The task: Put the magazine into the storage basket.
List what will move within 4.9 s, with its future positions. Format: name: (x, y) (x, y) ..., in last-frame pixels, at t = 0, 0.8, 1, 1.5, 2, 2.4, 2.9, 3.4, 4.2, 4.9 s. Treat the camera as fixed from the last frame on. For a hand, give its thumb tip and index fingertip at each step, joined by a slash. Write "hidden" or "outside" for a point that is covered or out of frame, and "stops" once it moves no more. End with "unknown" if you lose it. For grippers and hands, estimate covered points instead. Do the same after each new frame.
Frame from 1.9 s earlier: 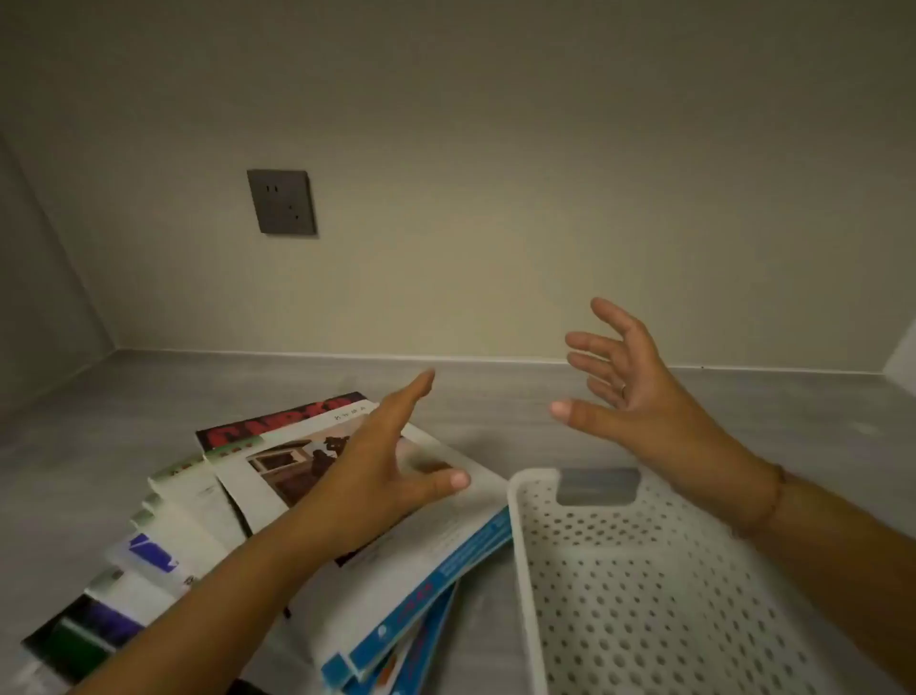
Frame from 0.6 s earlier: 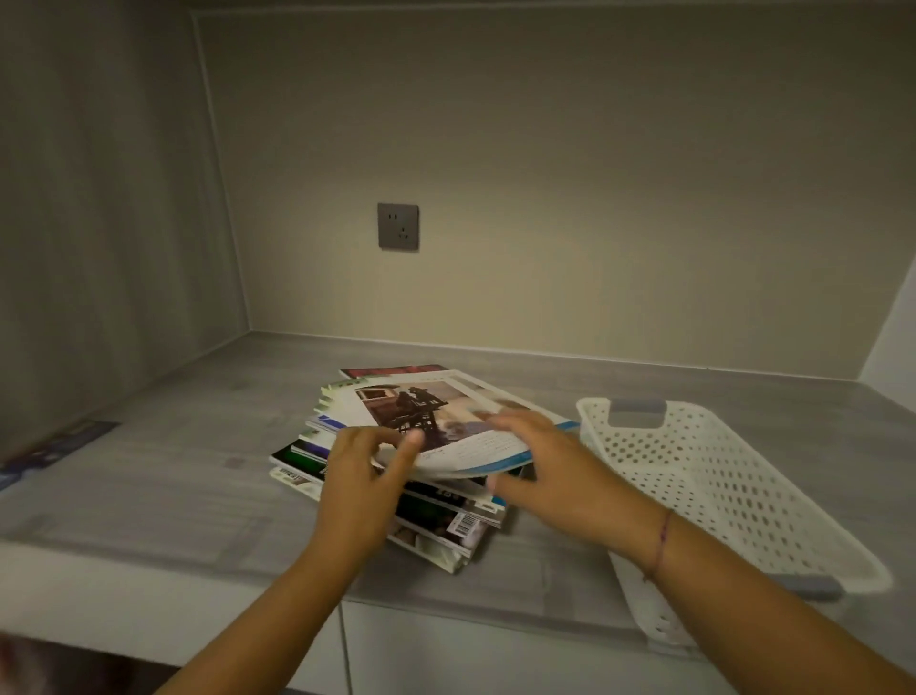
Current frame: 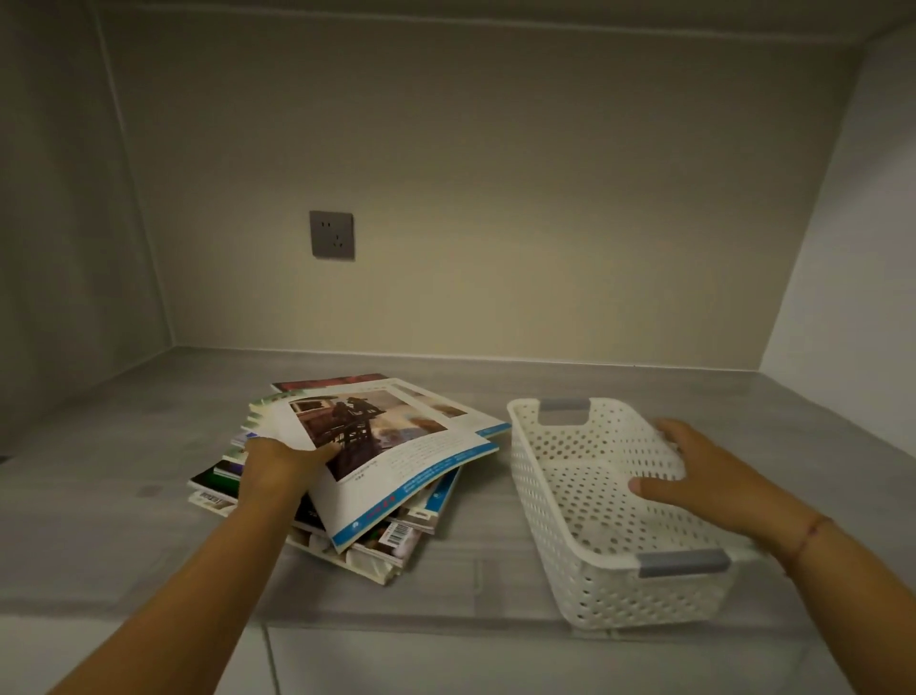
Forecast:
white perforated storage basket: (623, 513) (588, 491) (580, 484) (585, 479) (569, 480) stops
white magazine with green landscape cover: (375, 451) (391, 427) (400, 365) (557, 329) (582, 373) (656, 364) (676, 382) (663, 386) stops
white magazine with green landscape cover: (441, 410) (441, 410) (441, 410) (441, 410) (441, 410) (441, 410) (441, 410) (388, 411) (373, 421) (412, 296)
left hand: (341, 444)/(287, 452) (343, 385)/(342, 395) (379, 315)/(377, 321) (564, 335)/(576, 316) (597, 368)/(608, 367) (644, 357)/(655, 373) (484, 372)/(476, 362) (384, 420)/(302, 413) (336, 410)/(324, 416) (417, 279)/(426, 274)
right hand: (623, 482)/(639, 420) (647, 438)/(623, 433) (640, 435)/(614, 432) (635, 392)/(619, 388) (660, 399)/(633, 372) (618, 412)/(635, 374) (675, 424)/(629, 424) (642, 433)/(632, 418) (633, 431)/(630, 408) (633, 436)/(627, 420)

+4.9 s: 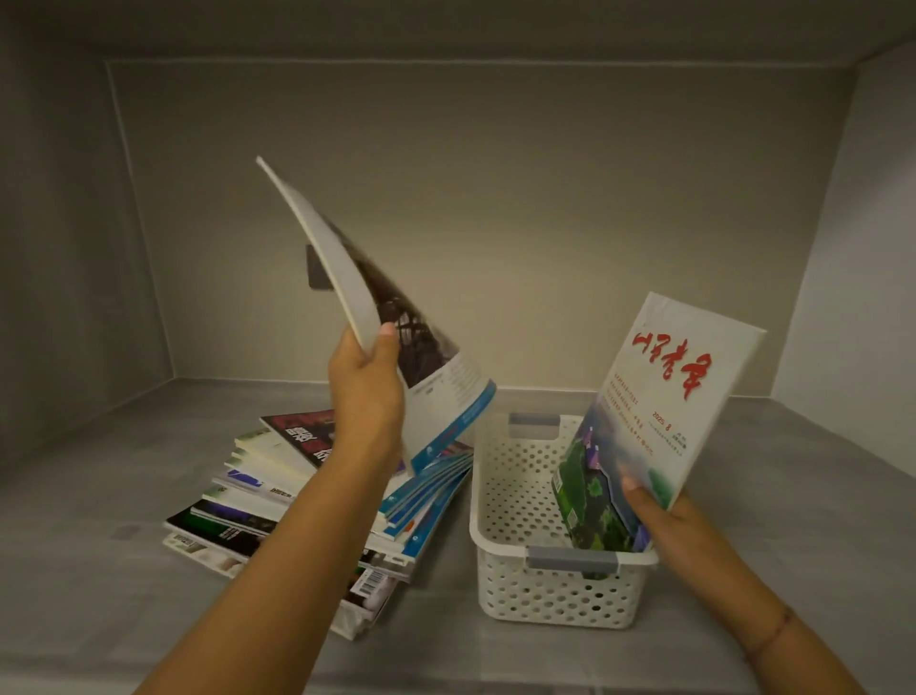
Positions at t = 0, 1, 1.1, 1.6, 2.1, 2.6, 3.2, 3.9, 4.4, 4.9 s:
white magazine with green landscape cover: (648, 426) (683, 432) hidden hidden hidden hidden hidden hidden hidden hidden
white magazine with green landscape cover: (394, 330) (649, 427) (641, 422) (645, 421) (623, 415) stops
NBA magazine: (315, 436) (315, 436) (315, 436) (315, 436) (315, 436) (362, 445) (360, 447) (356, 462) (336, 485) (351, 462)
left hand: (385, 316)/(394, 311) (637, 498)/(622, 434) (623, 549)/(613, 442) (637, 532)/(620, 447) (608, 502)/(598, 429) (346, 443)/(285, 458) (348, 446)/(276, 479) (313, 466)/(276, 489) (313, 512)/(304, 514) (297, 437)/(297, 436)
right hand: (619, 476)/(615, 457) (625, 483)/(623, 413) (617, 490)/(618, 413) (615, 491)/(618, 419) (600, 483)/(602, 439) (607, 488)/(607, 498) (610, 490)/(603, 478) (610, 493)/(606, 477) (610, 494)/(607, 493) (608, 480)/(599, 485)

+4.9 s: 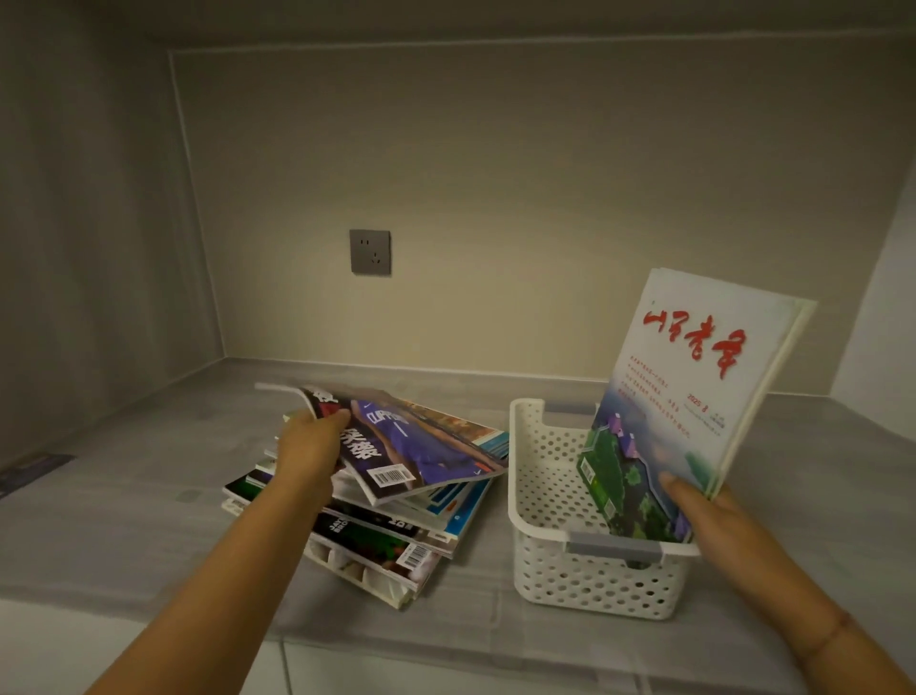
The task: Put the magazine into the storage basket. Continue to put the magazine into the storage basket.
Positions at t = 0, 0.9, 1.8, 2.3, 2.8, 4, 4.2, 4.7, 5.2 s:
NBA magazine: (398, 440) (605, 364) (672, 408) (662, 405) (667, 400) (665, 406) (659, 410) (671, 412) (675, 413)
white magazine with pink cover: (444, 427) (444, 427) (444, 427) (444, 427) (444, 427) (444, 427) (387, 436) (373, 457) (364, 451)
left hand: (345, 415)/(344, 413) (596, 374)/(584, 335) (648, 529)/(658, 468) (627, 487)/(625, 431) (608, 318)/(618, 353) (379, 447)/(289, 433) (372, 446)/(290, 449) (367, 458)/(292, 452) (351, 421)/(352, 429)
right hand: (658, 469)/(649, 474) (677, 449)/(653, 417) (618, 477)/(641, 401) (642, 466)/(650, 414) (647, 466)/(637, 423) (659, 462)/(652, 417) (663, 475)/(649, 424) (645, 460)/(645, 416) (672, 476)/(649, 428)

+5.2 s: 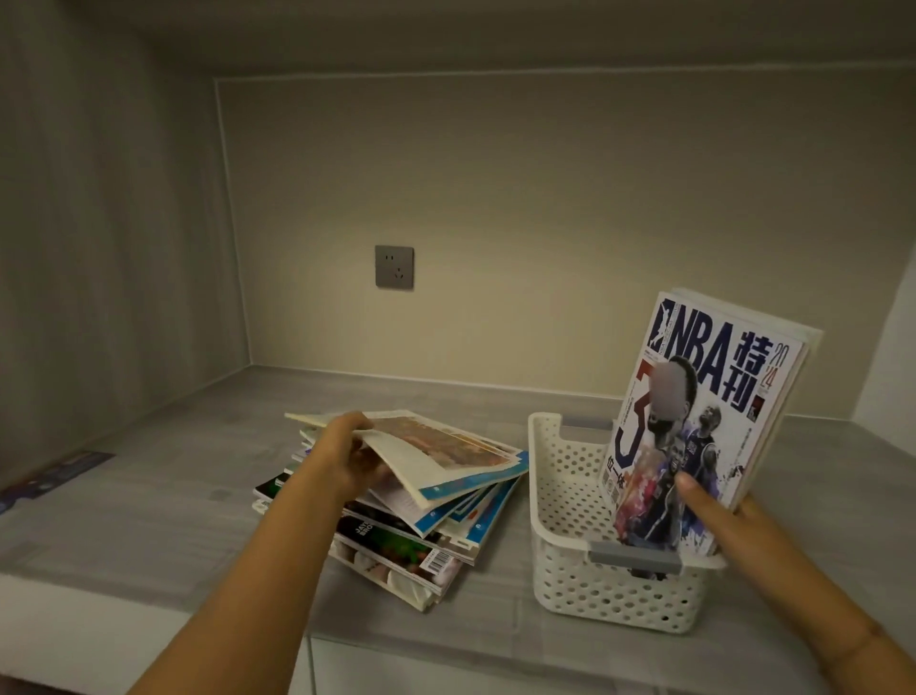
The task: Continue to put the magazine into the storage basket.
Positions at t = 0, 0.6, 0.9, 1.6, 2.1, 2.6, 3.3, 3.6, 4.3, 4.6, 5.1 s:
white magazine with pink cover: (415, 450) (451, 300) (579, 339) (692, 419) (696, 426) (695, 425) (695, 425) (691, 423) (709, 425) (737, 415) hidden
white magazine with brown cover: hidden (439, 459) (439, 459) (439, 459) (425, 463) (415, 480) (421, 475) (418, 431) (635, 401) (699, 407) (699, 420)
left hand: (377, 429)/(378, 436) (431, 298)/(447, 317) (568, 329)/(550, 317) (667, 441)/(683, 435) (406, 433)/(343, 430) (394, 486)/(316, 465) (371, 462)/(355, 460) (374, 395)/(389, 414) (611, 404)/(600, 378) (674, 444)/(650, 396) (640, 504)/(672, 444)
right hand: (693, 486)/(669, 443) (691, 479)/(672, 444) (680, 466)/(673, 438) (653, 486)/(664, 416) (664, 489)/(675, 438) (669, 493)/(674, 447) (667, 492)/(673, 447) (665, 490)/(668, 444) (679, 484)/(669, 431) (666, 490)/(653, 422) (643, 495)/(664, 430)

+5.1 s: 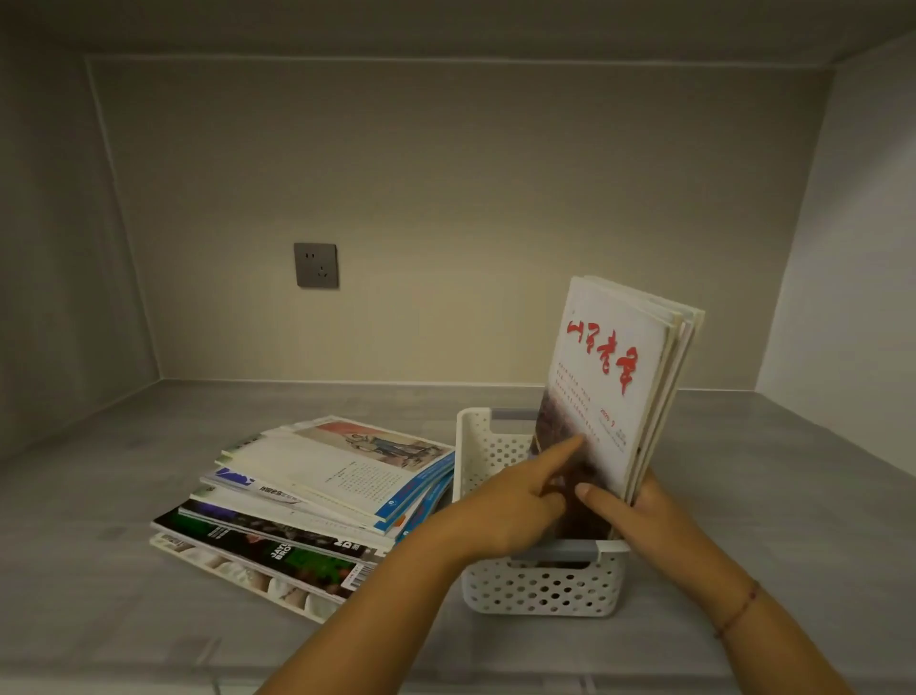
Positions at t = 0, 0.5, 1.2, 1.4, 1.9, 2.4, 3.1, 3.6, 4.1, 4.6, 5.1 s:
white magazine with brown cover: (598, 408) (593, 410) (602, 413) (602, 412) (604, 413) (604, 412) (627, 404) hidden hidden hidden hidden
white magazine with purple cover: (343, 463) (343, 463) (329, 496) (329, 493) (323, 478) (362, 322) (568, 405) (576, 406) (578, 411) (582, 411) (588, 412)
white magazine with brown cover: hidden hidden hidden hidden hidden (338, 482) (338, 482) (338, 482) (338, 482) (317, 506) (322, 503)
left hand: (562, 493)/(589, 431) (347, 454)/(246, 464) (292, 497)/(227, 498) (302, 486)/(235, 501) (291, 472)/(295, 475) (375, 312)/(371, 297) (588, 424)/(555, 363) (614, 472)/(586, 402) (332, 481)/(237, 475) (287, 499)/(225, 495) (272, 487)/(263, 478)
right hand: (562, 485)/(583, 417) (575, 487)/(584, 426) (584, 488)/(589, 429) (584, 490)/(589, 429) (583, 491)/(589, 428) (578, 493)/(587, 431) (568, 496)/(574, 411) (558, 510)/(561, 421) (561, 515)/(574, 427) (563, 508)/(571, 437) (574, 505)/(577, 434)

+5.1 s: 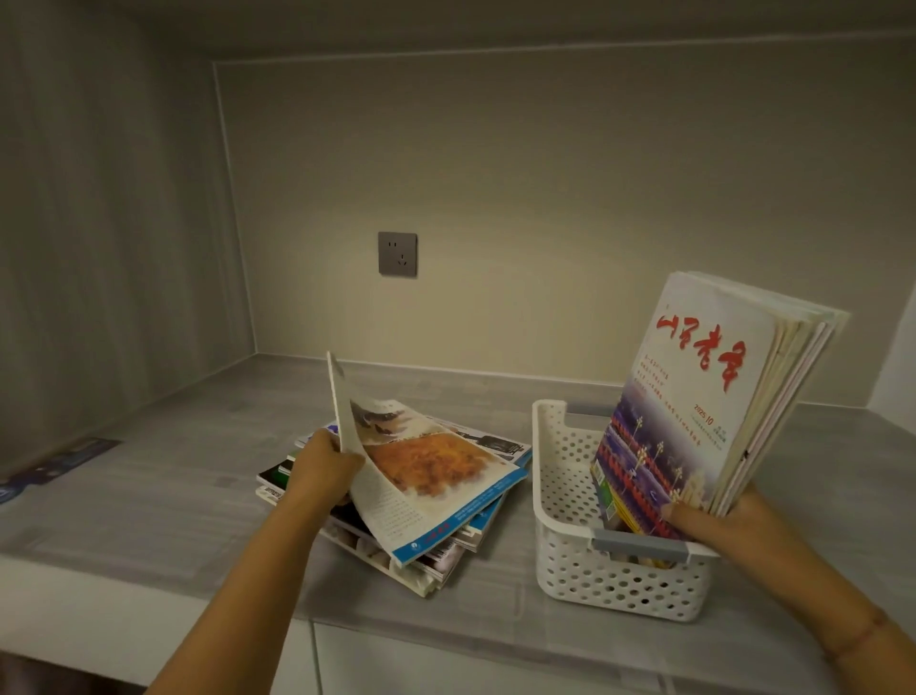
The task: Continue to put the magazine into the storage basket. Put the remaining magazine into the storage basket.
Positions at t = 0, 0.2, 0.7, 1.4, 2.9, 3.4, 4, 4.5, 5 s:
white magazine with purple cover: (683, 410) (682, 410) (680, 412) (728, 394) hidden hidden hidden hidden hidden
white magazine with brown cover: (422, 470) (418, 451) (543, 311) (693, 403) (700, 399) (692, 404) (675, 401) (675, 402) (698, 407)
left hand: (357, 456)/(350, 448) (358, 420)/(359, 416) (529, 305)/(522, 312) (676, 454)/(690, 429) (643, 345)/(661, 359) (638, 358)/(645, 387) (625, 352)/(643, 387) (630, 355)/(633, 390) (494, 369)/(459, 365)
right hand: (658, 504)/(665, 433) (657, 505)/(664, 432) (651, 509)/(665, 430) (649, 500)/(651, 418) (659, 500)/(667, 412) (661, 487)/(672, 403) (653, 486)/(673, 414) (646, 489)/(674, 416) (663, 489)/(679, 430)

